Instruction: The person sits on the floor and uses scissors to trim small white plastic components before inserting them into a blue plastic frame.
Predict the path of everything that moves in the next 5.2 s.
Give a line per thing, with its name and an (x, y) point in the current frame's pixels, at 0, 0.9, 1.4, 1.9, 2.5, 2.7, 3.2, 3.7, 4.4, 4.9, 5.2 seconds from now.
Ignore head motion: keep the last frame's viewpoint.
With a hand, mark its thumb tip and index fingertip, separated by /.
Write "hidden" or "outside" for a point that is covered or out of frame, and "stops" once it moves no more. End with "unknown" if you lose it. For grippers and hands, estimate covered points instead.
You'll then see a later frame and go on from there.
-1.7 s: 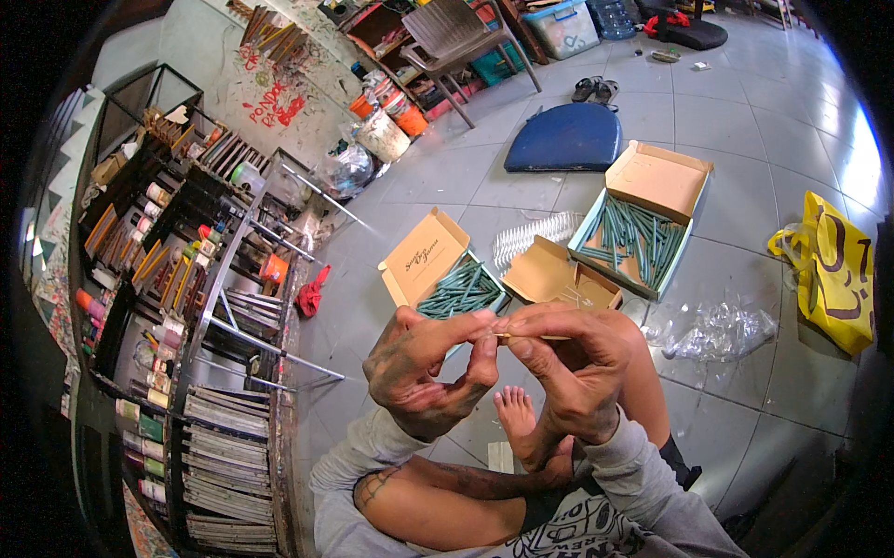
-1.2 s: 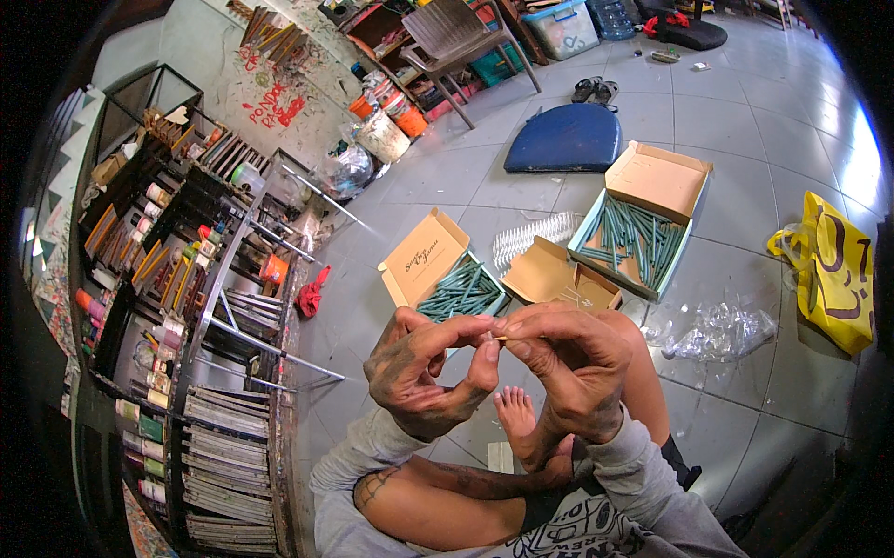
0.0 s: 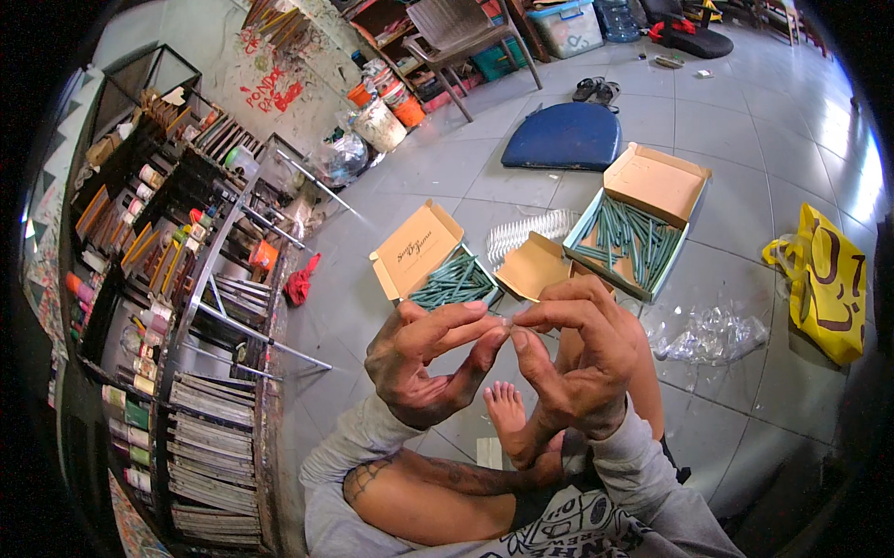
clear sticker strip with white lettering: (506, 322) (514, 325) (509, 327) (510, 331) (513, 330) (513, 335) (521, 341) (478, 366) (453, 379) (483, 399) (475, 424)
left hand: (495, 340)/(478, 311) (499, 346)/(501, 334) (498, 346)/(494, 312) (494, 343)/(503, 314) (514, 355)/(505, 312) (516, 360)/(507, 320) (514, 354)/(507, 343) (402, 305)/(411, 306) (448, 379)/(454, 378) (477, 399)/(482, 400) (466, 421)/(476, 423)
right hand: (518, 337)/(530, 317) (523, 345)/(533, 328) (526, 335)/(534, 310) (525, 328)/(530, 311) (532, 328)/(538, 310) (527, 327)/(538, 310) (533, 321)/(542, 306) (681, 288)/(669, 286) (682, 396)/(684, 389) (670, 231)/(678, 221) (632, 251)/(624, 251)

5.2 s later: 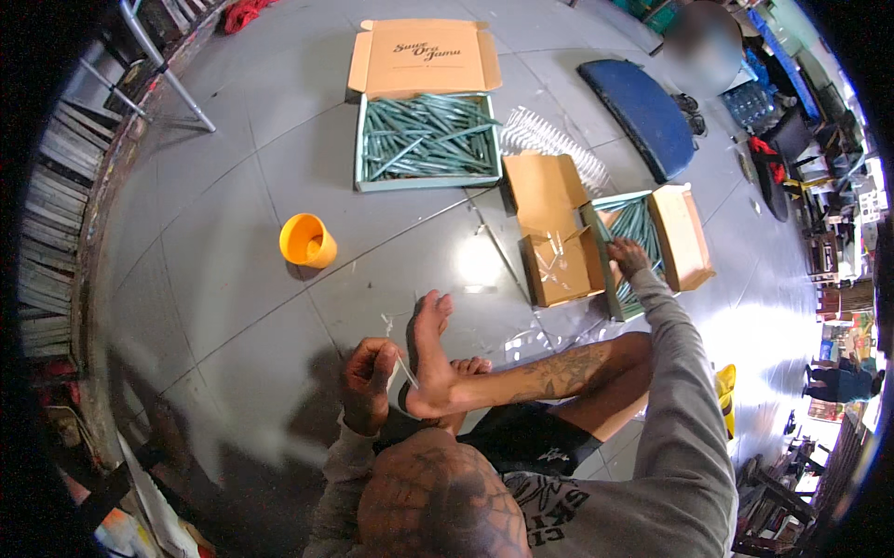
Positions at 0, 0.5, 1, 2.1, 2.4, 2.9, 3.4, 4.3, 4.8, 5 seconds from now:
clear sticker strip with white lettering: (398, 354) (487, 249) hidden hidden (744, 305) (638, 445) (651, 482) (638, 520) (657, 513) (654, 485)
teal pen: hidden (494, 272) (376, 317) (485, 393) (541, 427) (615, 478) (598, 469) (587, 515) (579, 522) (583, 513)
left hand: (390, 347)/(397, 352) (470, 231)/(476, 219) (284, 226)/(295, 208) (615, 340)/(600, 301) (412, 215)/(574, 165) (618, 424)/(681, 314) (645, 412)/(704, 250) (520, 536)/(540, 463) (517, 531)/(540, 485) (521, 531)/(538, 482)
right hand: (612, 251)/(606, 244) (507, 291)/(513, 271) (411, 353)/(427, 338) (652, 360)/(621, 319) (753, 334)/(726, 288) (650, 468)/(630, 455) (657, 507)/(643, 489) (639, 533)/(651, 524) (683, 528)/(676, 502) (678, 498)/(672, 484)

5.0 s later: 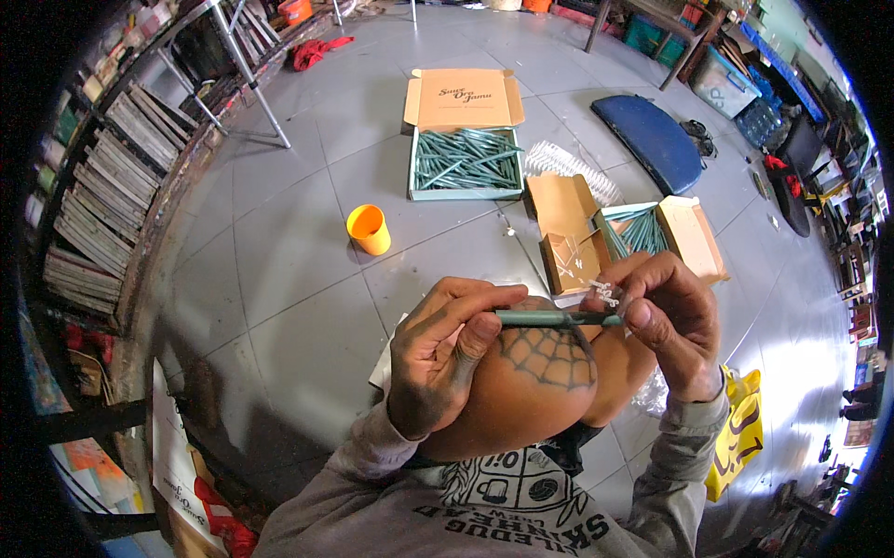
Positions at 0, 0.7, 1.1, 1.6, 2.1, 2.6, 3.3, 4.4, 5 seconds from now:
clear sticker strip with white lettering: (606, 294) (562, 331) (557, 337) (546, 333) (546, 333) (544, 331) (545, 325) (538, 322) (533, 321)
teal pen: (550, 318) (543, 321) (536, 324) (530, 324) (534, 322) stops
left hand: (498, 322)/(515, 297) (496, 319)/(498, 305) (498, 321)/(517, 305) (493, 336)/(514, 309) (504, 325)/(514, 306) (516, 332)/(514, 309) (505, 324)/(509, 310) (510, 315)/(513, 307) (504, 315)/(503, 306)
right hand: (635, 310)/(628, 303) (592, 335)/(590, 326) (584, 339)/(581, 331) (576, 336)/(571, 326) (577, 336)/(578, 325) (582, 329)/(582, 327) (586, 330)/(609, 330) (585, 328)/(606, 320) (574, 328)/(588, 319)

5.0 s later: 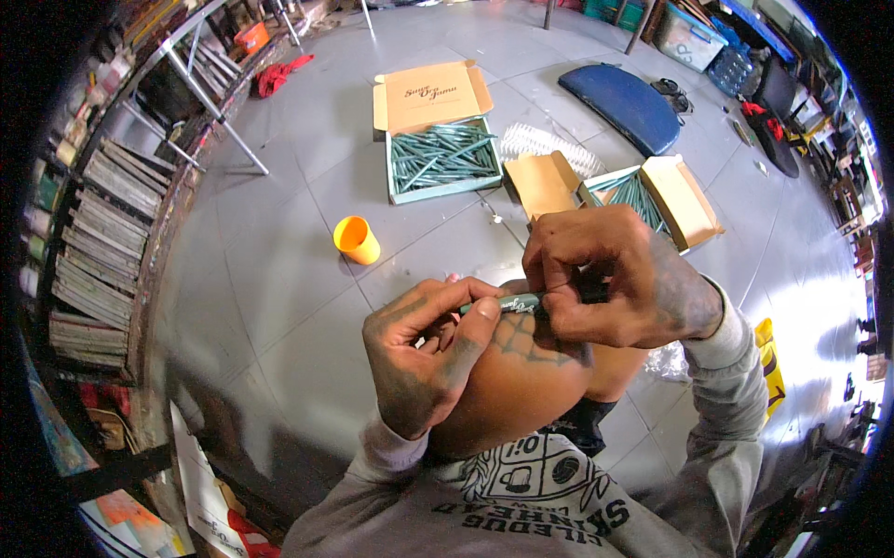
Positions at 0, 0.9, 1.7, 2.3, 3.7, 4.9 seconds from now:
clear sticker strip with white lettering: (518, 304) hidden hidden hidden (514, 278) (540, 274)
teal pen: (522, 303) (520, 286) (530, 267) (506, 273) (512, 279) (543, 273)
left hand: (487, 303)/(487, 294) (510, 296)/(495, 283) (516, 288)/(519, 281) (515, 277)/(516, 267) (504, 283)/(497, 286) (515, 285)/(494, 303)
right hand: (561, 305)/(574, 294) (543, 301)/(552, 282) (563, 261)/(565, 247) (544, 286)/(556, 263) (554, 262)/(580, 247) (586, 258)/(599, 243)

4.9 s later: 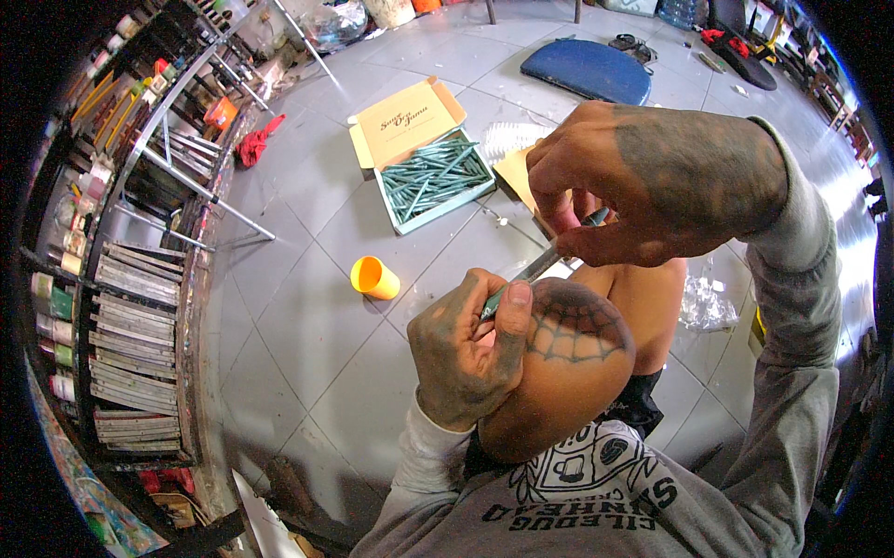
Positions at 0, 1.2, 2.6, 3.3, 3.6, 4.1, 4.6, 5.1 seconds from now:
clear sticker strip with white lettering: (535, 268) (492, 226) (507, 215) (504, 209) (507, 213) (514, 243) (506, 254) (512, 252)
teal pen: (538, 266) (491, 222) (506, 217) (504, 208) (507, 212) (527, 208) (516, 211) (517, 207)
left hand: (516, 285)/(504, 307) (508, 281)/(511, 250) (510, 233)/(523, 212) (497, 226)/(516, 225) (495, 230)/(514, 232) (505, 234)/(516, 231) (499, 239)/(508, 231) (503, 248)/(509, 226)
right hand: (572, 240)/(581, 222) (503, 177)/(493, 156) (514, 178)/(519, 159) (526, 165)/(528, 144) (537, 179)/(545, 158) (562, 166)/(584, 151) (551, 188)/(534, 149) (542, 250)/(552, 225)

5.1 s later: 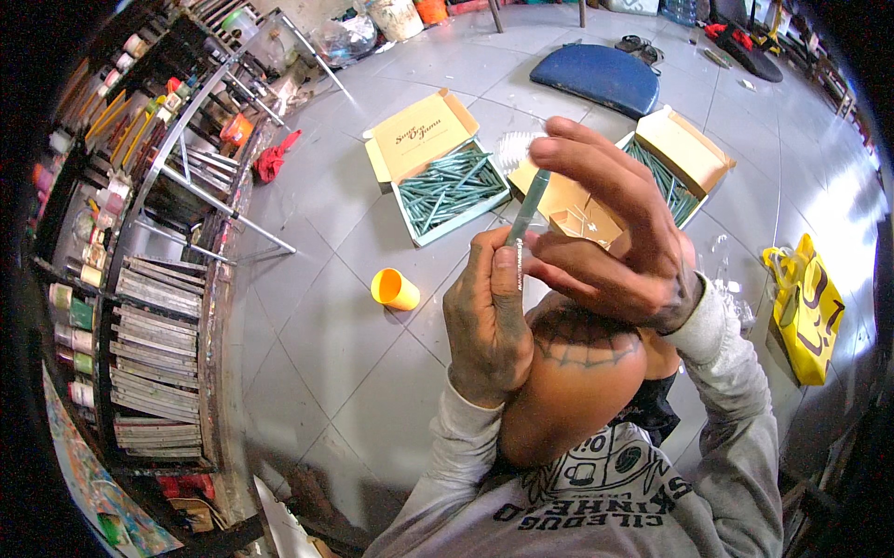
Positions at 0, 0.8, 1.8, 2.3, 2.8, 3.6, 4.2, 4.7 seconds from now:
clear sticker strip with white lettering: (520, 264) (538, 255) (581, 224) (593, 228) (602, 227) (588, 212) (578, 215) hidden
teal pen: (524, 220) (539, 209) (585, 154) (594, 170) (589, 175) (584, 172) (582, 165) (591, 163)
left hand: (510, 260)/(518, 238) (522, 253)/(527, 222) (564, 201)/(583, 199) (577, 210)/(586, 205) (581, 213)/(584, 205) (579, 216)/(576, 204) (558, 216)/(570, 195) (560, 224)/(573, 183)
right hand: (547, 261)/(554, 237) (566, 239)/(570, 223) (615, 210)/(657, 123) (616, 187)/(635, 163) (611, 190)/(636, 170) (621, 163)/(643, 142) (598, 214)/(607, 175) (598, 205)/(608, 188)

